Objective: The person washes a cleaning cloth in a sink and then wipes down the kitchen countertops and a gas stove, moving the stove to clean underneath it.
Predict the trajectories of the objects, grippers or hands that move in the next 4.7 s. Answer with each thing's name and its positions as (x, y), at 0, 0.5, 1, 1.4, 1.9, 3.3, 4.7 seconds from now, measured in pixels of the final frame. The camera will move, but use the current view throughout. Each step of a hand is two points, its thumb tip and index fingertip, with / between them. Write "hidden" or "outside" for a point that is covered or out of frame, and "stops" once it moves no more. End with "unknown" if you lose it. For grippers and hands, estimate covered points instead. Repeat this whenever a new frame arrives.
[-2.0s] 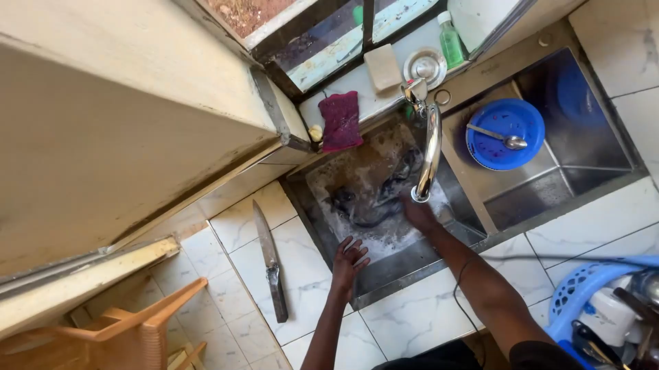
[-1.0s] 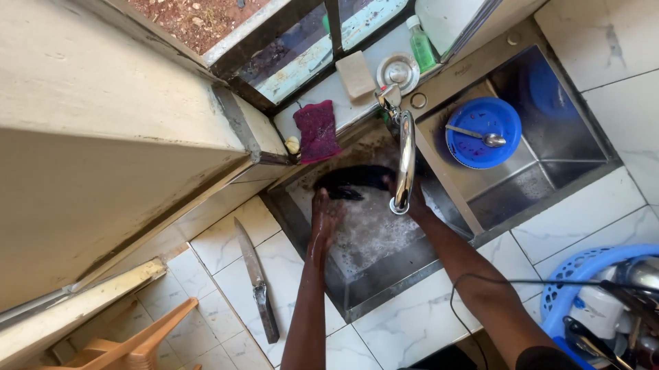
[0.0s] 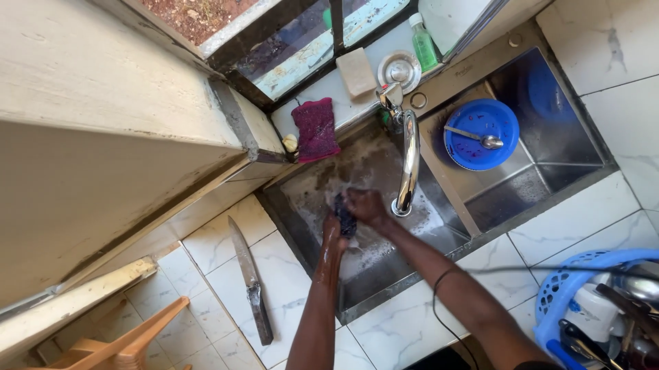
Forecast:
dark cleaning cloth: (345, 216) (344, 199) (347, 266) (364, 237) (359, 251) (354, 241) (349, 337)
left hand: (332, 201)/(342, 206) (337, 229)/(330, 230) (335, 209)/(342, 218) (374, 243)/(367, 243) (353, 235)/(341, 217) (337, 210)/(349, 223) (352, 339)/(346, 313)
right hand: (339, 200)/(346, 201) (378, 210)/(371, 209) (374, 272)/(364, 263) (368, 222)/(354, 232) (356, 229)/(347, 240) (345, 243)/(357, 249) (388, 255)/(373, 244)

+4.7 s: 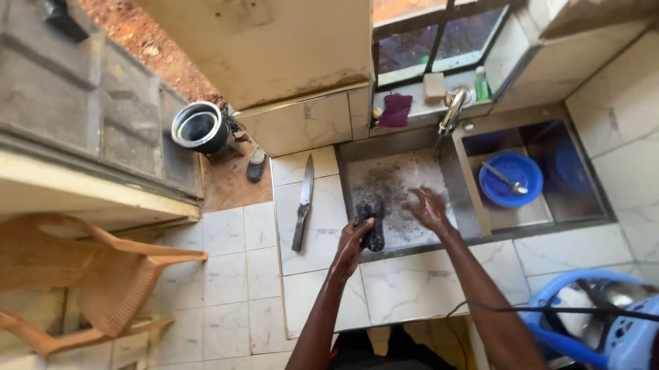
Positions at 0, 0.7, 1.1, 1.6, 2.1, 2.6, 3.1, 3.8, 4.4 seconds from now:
dark cleaning cloth: (371, 226) (231, 335) outside outside outside outside outside outside outside
left hand: (376, 220)/(373, 215) (183, 365)/(167, 353) outside outside outside outside outside outside outside
right hand: (413, 203)/(404, 197) (255, 334)/(253, 309) outside outside outside outside outside outside outside

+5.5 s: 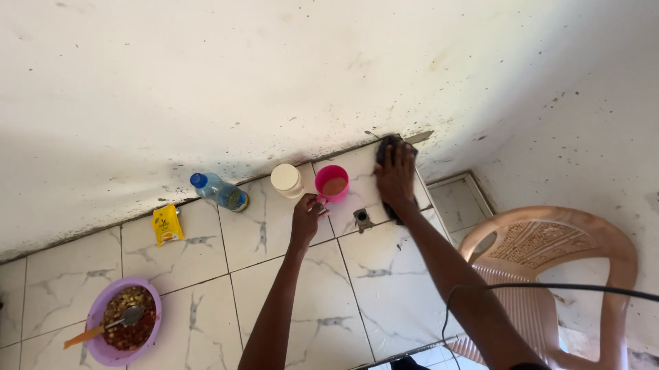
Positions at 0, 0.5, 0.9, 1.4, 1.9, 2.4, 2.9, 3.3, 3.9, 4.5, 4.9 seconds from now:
dark cleaning cloth: (393, 164) (377, 191) (336, 284) (399, 276) (332, 228) (310, 187) (335, 263) (311, 307) (257, 233) (252, 264) (318, 310)
pink plastic mug: (332, 184) (340, 159) (352, 159) stops
cream lidded jar: (287, 181) (287, 181) (287, 181) (287, 181) (273, 192) (230, 261) (284, 178) (293, 183) stops
blue-capped plastic bottle: (219, 192) (219, 192) (219, 192) (219, 192) (219, 192) (219, 192) (219, 192) (219, 192) (194, 190) (209, 194) (234, 183)
left hand: (323, 202)/(324, 196) (329, 178)/(329, 172) (343, 174)/(341, 173) (298, 197)/(259, 185) (287, 198)/(253, 180) (248, 272)/(206, 250) (299, 187)/(267, 165) (289, 213)/(265, 197) (207, 184)/(184, 179) (220, 196)/(201, 177) (246, 191)/(231, 174)
right hand: (376, 166)/(388, 148) (385, 214)/(366, 201) (341, 303)/(323, 289) (381, 295)/(383, 268) (322, 237)/(323, 216) (294, 204)/(295, 187) (340, 286)/(325, 274) (306, 335)/(296, 309) (248, 248)/(247, 228) (252, 285)/(239, 272) (305, 330)/(305, 302)

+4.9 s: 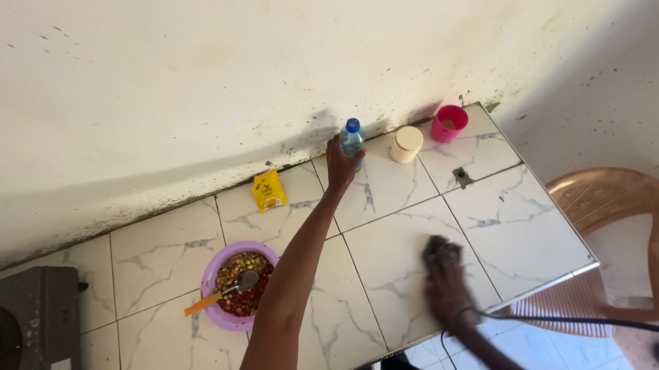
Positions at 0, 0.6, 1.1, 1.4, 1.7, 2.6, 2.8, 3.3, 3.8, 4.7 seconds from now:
dark cleaning cloth: (443, 262) (306, 198) (317, 189) (318, 178) (301, 177) (462, 208) (395, 228) (420, 221) (417, 163) (544, 214)
cream lidded jar: (406, 144) (406, 144) (406, 144) (406, 144) (406, 144) (409, 141) (404, 138) (402, 193) (400, 196) (395, 144)
yellow packet: (269, 191) (272, 200) (281, 207) (274, 198) (272, 194) (303, 178) stops
left hand: (365, 150)/(346, 135) (266, 193)/(248, 184) (280, 198)/(271, 188) (275, 189)/(271, 179) (270, 188)/(265, 180) (423, 154)/(392, 117) (420, 136)/(390, 113) (421, 188)/(390, 176) (409, 192)/(387, 176) (410, 149)/(389, 120)
right hand: (429, 283)/(428, 256) (301, 211)/(295, 197) (313, 197)/(306, 187) (310, 193)/(305, 179) (290, 191)/(287, 179) (439, 218)/(443, 198) (390, 231)/(380, 216) (432, 201)/(430, 189) (415, 150)/(414, 153) (527, 229)/(525, 208)

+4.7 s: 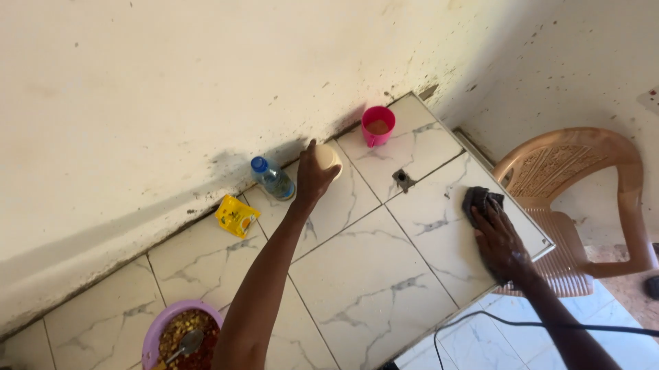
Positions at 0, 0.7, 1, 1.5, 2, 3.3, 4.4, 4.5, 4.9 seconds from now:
dark cleaning cloth: (486, 216) (387, 257) (302, 332) (204, 288) outside (32, 368) (49, 344) (47, 346) (42, 346)
purple bowl of food with spoon: (185, 340) (185, 340) (185, 354) outside outside (198, 277) stops
left hand: (339, 167)/(312, 138) outside outside outside outside unknown
right hand: (472, 233)/(466, 212) (381, 274)/(370, 254) (296, 353)/(290, 329) (183, 306)/(192, 273) outside outside/(17, 362) (37, 362)/(39, 334) (34, 363)/(37, 335) (27, 363)/(26, 339)

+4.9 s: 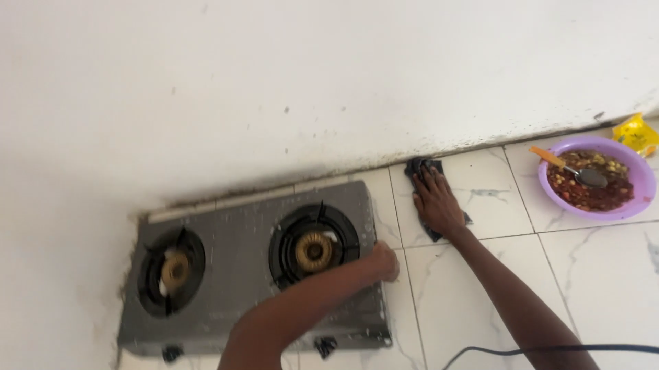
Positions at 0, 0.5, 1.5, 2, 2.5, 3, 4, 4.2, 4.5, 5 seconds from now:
dark cleaning cloth: (427, 185) (346, 197) (261, 222) (215, 223) (261, 273) (293, 347) (350, 206) (370, 233) (398, 337) (557, 269)
grey two-burner gas stove: (250, 272) (239, 262) (153, 266) (170, 250) (187, 235) (215, 224) (234, 224) (233, 236) (249, 251) (240, 267)
left hand: (384, 266)/(380, 265) (365, 278)/(345, 285) (257, 342)/(245, 322) unknown
right hand: (411, 194)/(412, 175) (331, 219)/(330, 193) (248, 224)/(241, 222) (193, 198)/(190, 202) (240, 238)/(242, 232) (273, 230)/(274, 233) (346, 200)/(333, 210) (387, 241)/(360, 249) (391, 331)/(382, 349) (555, 261)/(542, 246)

